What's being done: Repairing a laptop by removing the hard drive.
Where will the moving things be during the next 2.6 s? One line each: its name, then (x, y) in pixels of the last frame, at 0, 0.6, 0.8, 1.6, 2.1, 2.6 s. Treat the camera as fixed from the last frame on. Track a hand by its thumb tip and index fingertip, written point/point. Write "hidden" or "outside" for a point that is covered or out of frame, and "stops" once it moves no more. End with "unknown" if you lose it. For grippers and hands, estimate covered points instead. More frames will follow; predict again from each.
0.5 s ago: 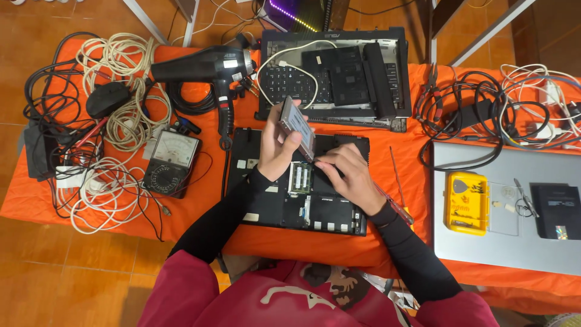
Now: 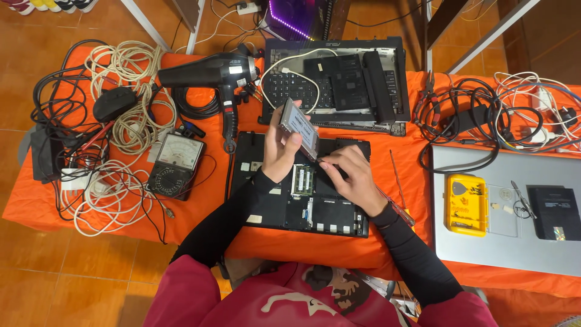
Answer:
silver hard drive in metal caddy: (300, 129) (303, 130) (304, 130) (307, 130) (314, 132) (333, 138)
left hand: (298, 136)/(296, 103) (301, 137)/(299, 104) (301, 138)/(299, 104) (309, 139)/(303, 106) (322, 153)/(309, 106) (324, 149)/(321, 128)
right hand: (321, 166)/(324, 160) (325, 165)/(328, 159) (324, 165)/(327, 158) (326, 164)/(330, 158) (326, 163)/(333, 142) (346, 150)/(350, 145)

